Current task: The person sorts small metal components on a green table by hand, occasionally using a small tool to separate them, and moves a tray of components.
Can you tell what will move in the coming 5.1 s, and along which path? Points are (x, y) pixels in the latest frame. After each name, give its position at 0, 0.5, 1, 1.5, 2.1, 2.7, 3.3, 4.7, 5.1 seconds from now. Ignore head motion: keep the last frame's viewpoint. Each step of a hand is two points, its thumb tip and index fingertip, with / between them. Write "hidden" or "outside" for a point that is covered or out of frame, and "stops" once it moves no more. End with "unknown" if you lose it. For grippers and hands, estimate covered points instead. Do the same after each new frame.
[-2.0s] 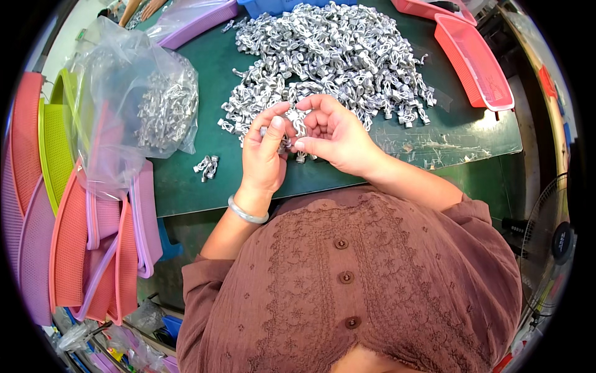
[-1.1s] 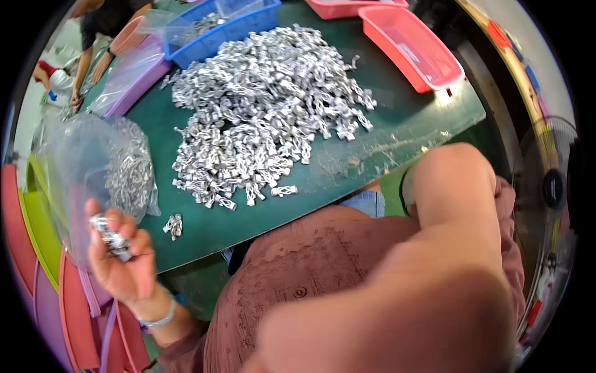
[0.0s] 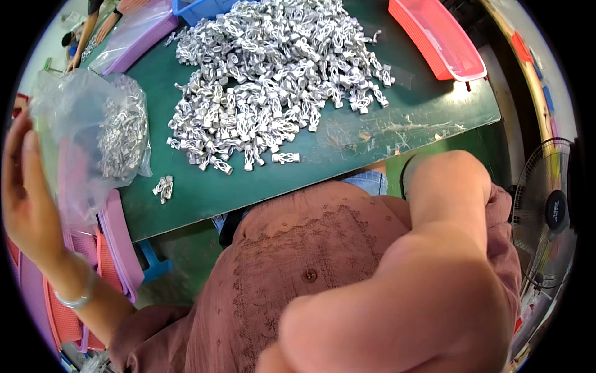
small bunch of silver metal clips: (164, 188) (164, 188) (164, 188) (164, 188) (169, 188) (169, 202) (183, 207) (207, 176) (201, 177)
left hand: (37, 135)/(32, 114) (224, 158)/(212, 122) (144, 211)/(134, 198) (170, 201)/(157, 182) (179, 192)/(169, 185) (181, 193)/(184, 191) (187, 194)/(193, 186) (205, 172)/(206, 147) (201, 171)/(204, 150)
right hand: (347, 346)/outside (415, 235)/(415, 274) (315, 133)/(299, 127) (293, 161)/(281, 157) (295, 160)/(284, 158) (279, 175)/(270, 169) (263, 158)/(243, 134) (293, 128)/(285, 103) (317, 106)/(313, 100)

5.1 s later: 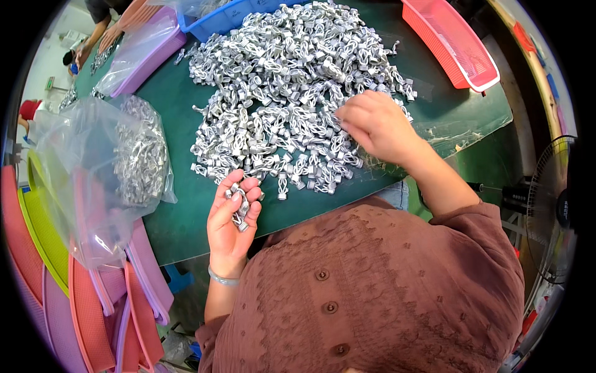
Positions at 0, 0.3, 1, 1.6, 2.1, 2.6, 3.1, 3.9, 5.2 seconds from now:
small bunch of silver metal clips: (239, 206) (245, 207) (246, 206) (241, 212) (243, 212) (246, 212) (243, 214) (261, 196) (222, 270)
left hand: (235, 196)/(236, 173) (240, 196)/(241, 173) (242, 189)/(245, 172) (235, 193)/(241, 177) (238, 192)/(243, 178) (242, 191)/(246, 178) (238, 194)/(243, 180) (261, 199)/(259, 162) (214, 273)/(201, 242)
right hand: (350, 127)/(346, 121) (301, 71)/(296, 40) (301, 87)/(288, 64) (328, 129)/(308, 119) (311, 116)/(309, 88) (297, 151)/(278, 130) (312, 183)/(295, 172) (292, 220)/(280, 200) (241, 258)/(231, 253)

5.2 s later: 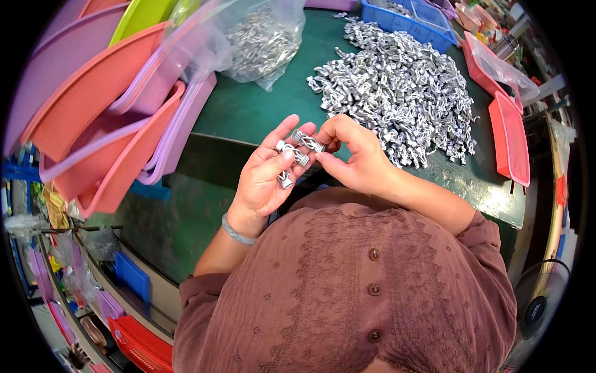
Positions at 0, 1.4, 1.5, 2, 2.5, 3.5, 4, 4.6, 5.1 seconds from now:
small bunch of silver metal clips: (294, 154) (211, 204) (202, 212) (174, 225) (114, 192) (97, 132) (97, 129) (101, 129) hidden
left hand: (289, 149)/(296, 119) (189, 193)/(198, 174) (176, 200)/(184, 180) (160, 224)/(160, 205) (104, 201)/(104, 187) (87, 162)/(93, 130) (87, 162)/(94, 127) (91, 130)/(96, 124) (100, 119)/(98, 122)
right hand: (322, 155)/(325, 141) (225, 205)/(218, 202) (215, 213)/(205, 210) (186, 234)/(168, 226) (260, 165)/(244, 159) (269, 156)/(257, 155) (268, 158)/(254, 157) (268, 156)/(257, 156) (270, 158)/(260, 158)

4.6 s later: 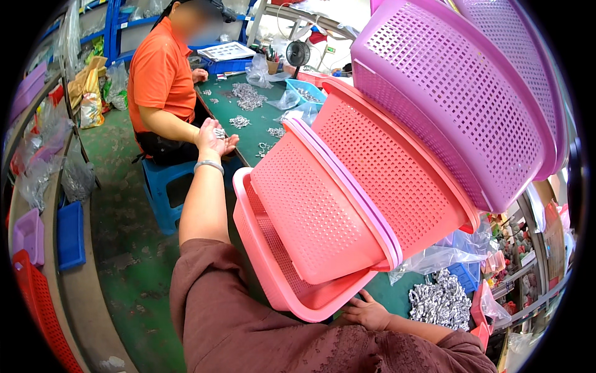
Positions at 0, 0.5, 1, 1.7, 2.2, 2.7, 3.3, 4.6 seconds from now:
left hand: (213, 119)/(219, 121) (230, 126)/(223, 125) (212, 259)/(208, 256) (218, 309)/(219, 310) (253, 339)/(252, 338) (229, 333)/(228, 332) (237, 331)/(236, 330) (215, 190)/(230, 187)

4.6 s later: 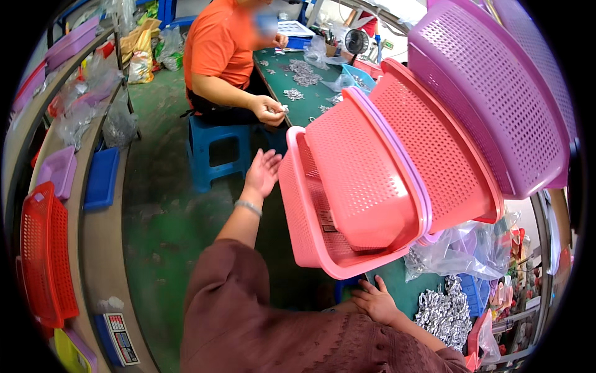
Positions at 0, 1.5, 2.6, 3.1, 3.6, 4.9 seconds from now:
silver metal clip pieces: hidden (242, 193) (254, 208) (258, 205) (267, 184) (281, 156)
left hand: (261, 152)/(275, 153) (240, 195)/(244, 203) (252, 192)/(254, 189) (258, 188)/(263, 185) (268, 163)/(274, 162) (274, 141)/(275, 148)

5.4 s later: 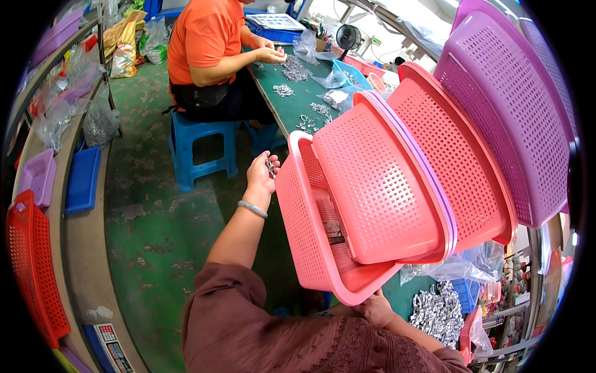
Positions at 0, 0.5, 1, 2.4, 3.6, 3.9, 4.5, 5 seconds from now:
silver metal clip pieces: (271, 168) (271, 186) (269, 190) (267, 195) (266, 196) (267, 193) (271, 157) (243, 180)
left hand: (267, 153)/(269, 152) (271, 179)/(269, 166) (267, 178)/(265, 171) (266, 183)/(265, 175) (266, 183)/(265, 176) (267, 178)/(265, 171) (263, 134)/(268, 138) (247, 171)/(253, 172)

